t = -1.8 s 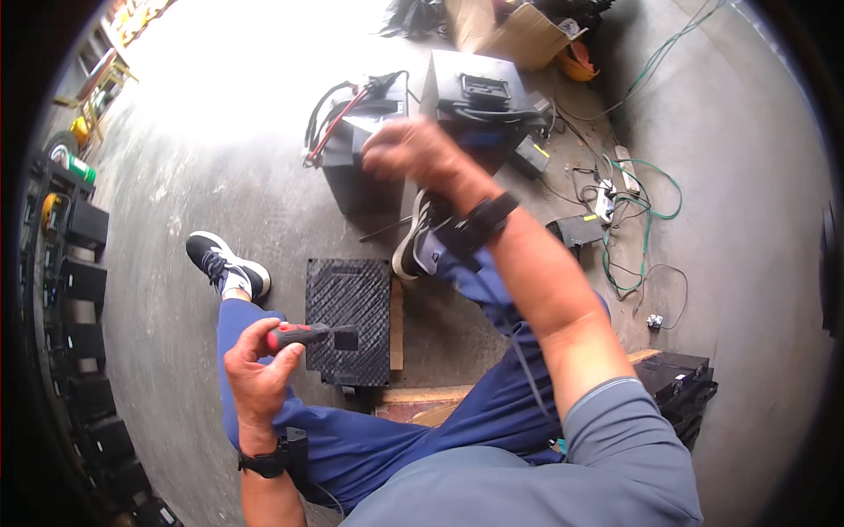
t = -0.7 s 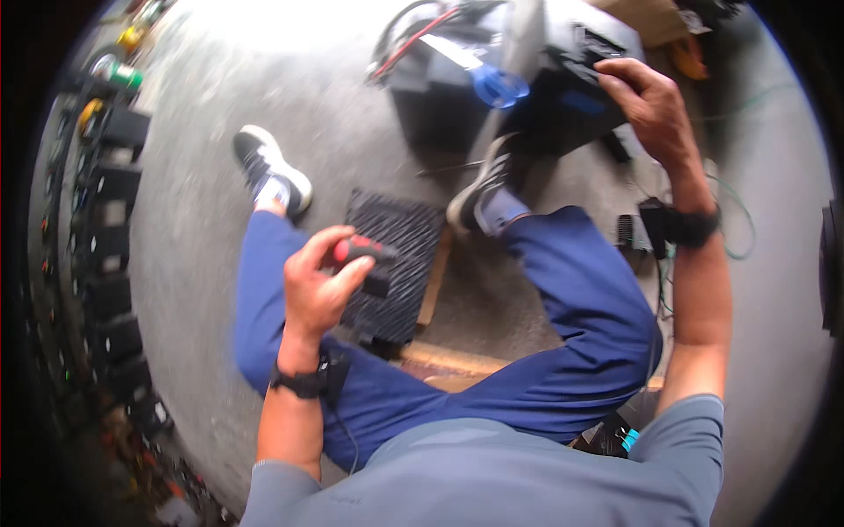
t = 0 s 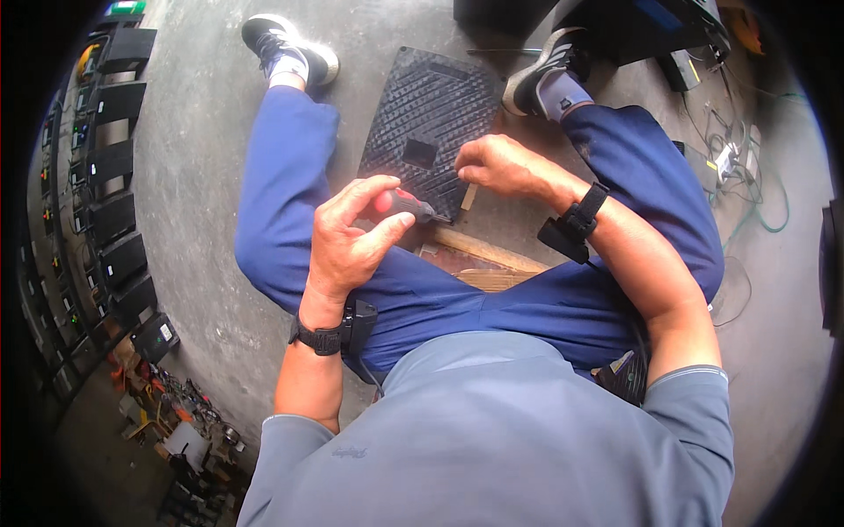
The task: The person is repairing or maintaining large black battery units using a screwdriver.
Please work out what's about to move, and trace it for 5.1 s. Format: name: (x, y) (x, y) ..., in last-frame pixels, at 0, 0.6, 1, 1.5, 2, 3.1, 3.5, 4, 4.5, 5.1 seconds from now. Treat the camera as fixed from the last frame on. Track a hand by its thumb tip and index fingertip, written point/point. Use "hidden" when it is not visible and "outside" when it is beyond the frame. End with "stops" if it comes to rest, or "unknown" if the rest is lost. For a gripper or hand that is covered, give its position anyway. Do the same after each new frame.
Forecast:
red and gray screwdriver: (406, 206) (446, 239) (453, 228) (454, 241) (450, 227) (456, 226) (451, 246) (446, 236) (450, 244) (442, 237)
left hand: (402, 217)/(395, 180) (439, 251)/(452, 233) (434, 254)/(459, 237) (456, 261)/(455, 235) (450, 256)/(457, 238) (468, 263)/(454, 238) (461, 258)/(453, 232) (450, 251)/(448, 215) (456, 274)/(455, 202) (446, 281)/(428, 205)
right hand: (463, 174)/(459, 167) (494, 183)/(494, 177) (493, 178)/(492, 170) (495, 182)/(497, 174) (498, 181)/(498, 176) (497, 180)/(498, 178) (476, 139)/(483, 124) (474, 142)/(475, 123) stops

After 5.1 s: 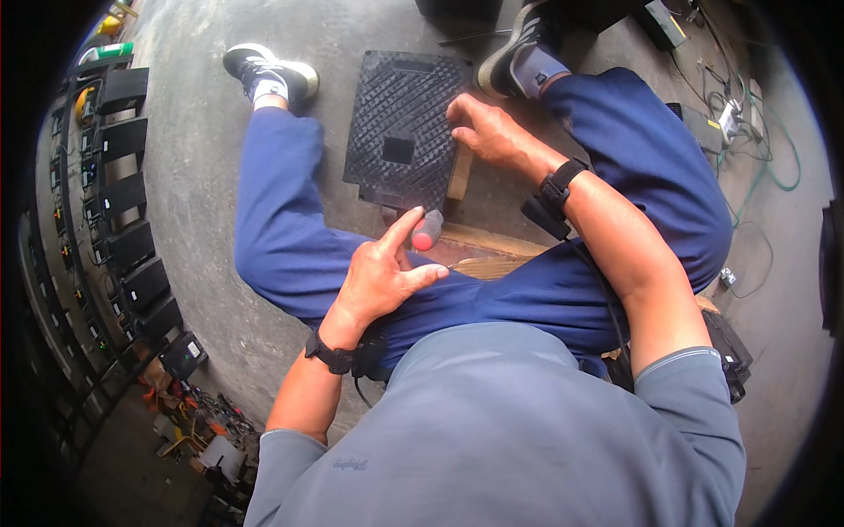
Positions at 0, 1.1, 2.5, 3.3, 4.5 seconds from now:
left hand: (436, 273)/(409, 199) (424, 272)/(400, 198) (418, 285)/(410, 216) (421, 252)/(441, 227) (417, 248)/(430, 216)

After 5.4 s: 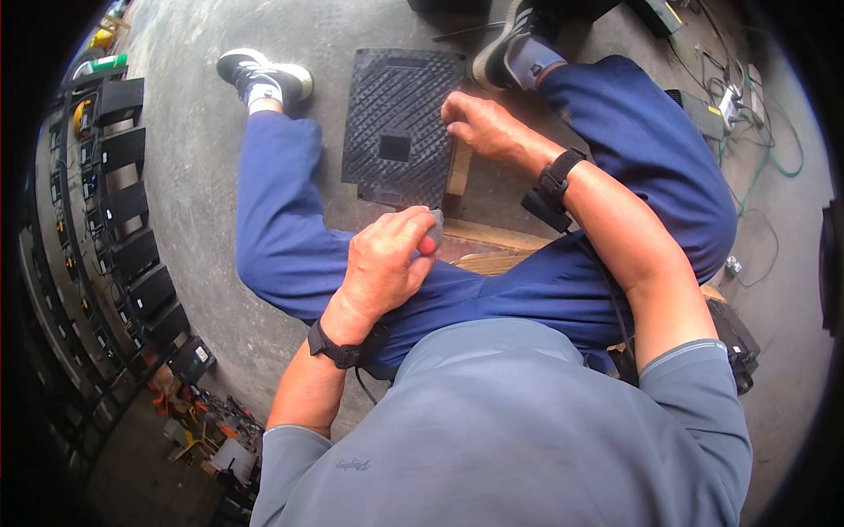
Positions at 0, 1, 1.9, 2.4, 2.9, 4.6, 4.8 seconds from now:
red and gray screwdriver: (433, 231) (372, 230) (309, 159) (353, 158) (377, 152) (458, 48) (468, 48)
left hand: (430, 252)/(434, 217) (366, 254)/(342, 216) (272, 181)/(263, 163) (320, 171)/(314, 157) (360, 162)/(351, 148) (467, 58)/(453, 32) (474, 64)/(469, 36)
right hand: (449, 130)/(446, 117) (449, 129)/(447, 116) (418, 131)/(414, 128) outside unknown

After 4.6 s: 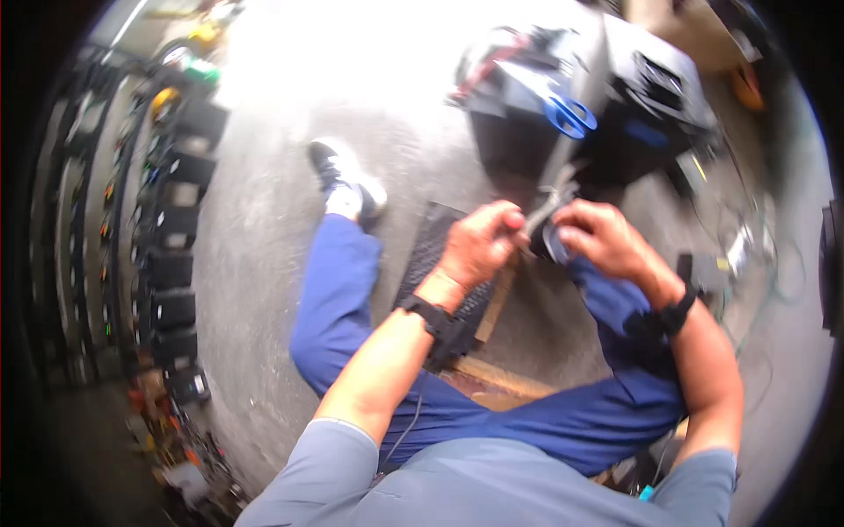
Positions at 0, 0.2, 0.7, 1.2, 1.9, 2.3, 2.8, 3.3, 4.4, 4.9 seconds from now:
left hand: (521, 236)/(515, 212) (525, 242)/(526, 215) (493, 275)/(485, 256) (490, 275)/(485, 259) (486, 276)/(481, 260) (486, 277)/(480, 261) (489, 274)/(484, 259) stops
right hand: (562, 233)/(557, 223) (528, 250)/(528, 221) (525, 241)/(531, 226) (532, 241)/(517, 222) (521, 235)/(526, 216) (524, 234)/(526, 217) (530, 233)/(518, 212) (520, 243)/(508, 206) (523, 234)/(510, 202) (535, 232)/(520, 197)

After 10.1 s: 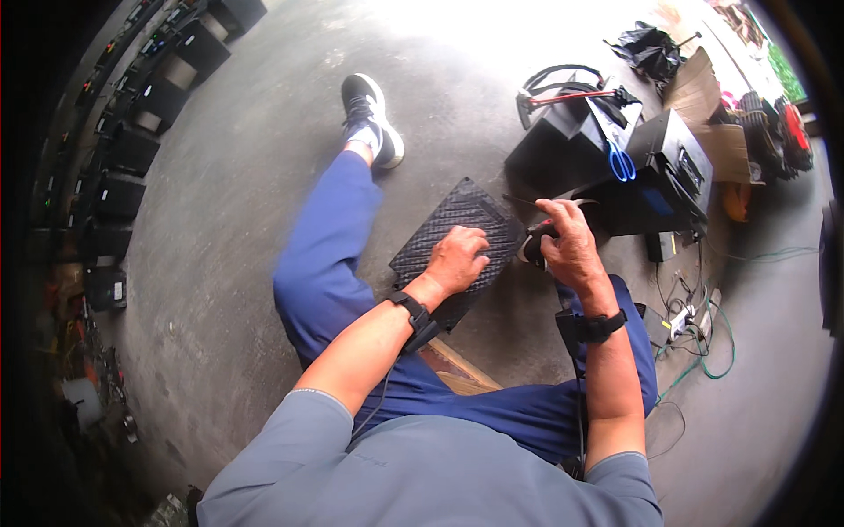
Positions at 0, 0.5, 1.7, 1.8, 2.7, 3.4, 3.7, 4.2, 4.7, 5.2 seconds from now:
red and gray screwdriver: (542, 229) (542, 227) (523, 233) (523, 233) (523, 233) (543, 230) stops
right hand: (543, 234)/(543, 205) (542, 234)/(542, 207) (565, 346)/(567, 292) (569, 396)/(575, 349) (460, 337)/(452, 336) (541, 222)/(556, 220) (538, 228)/(543, 211) (535, 234)/(535, 217) (534, 235)/(537, 214) (544, 232)/(544, 213)

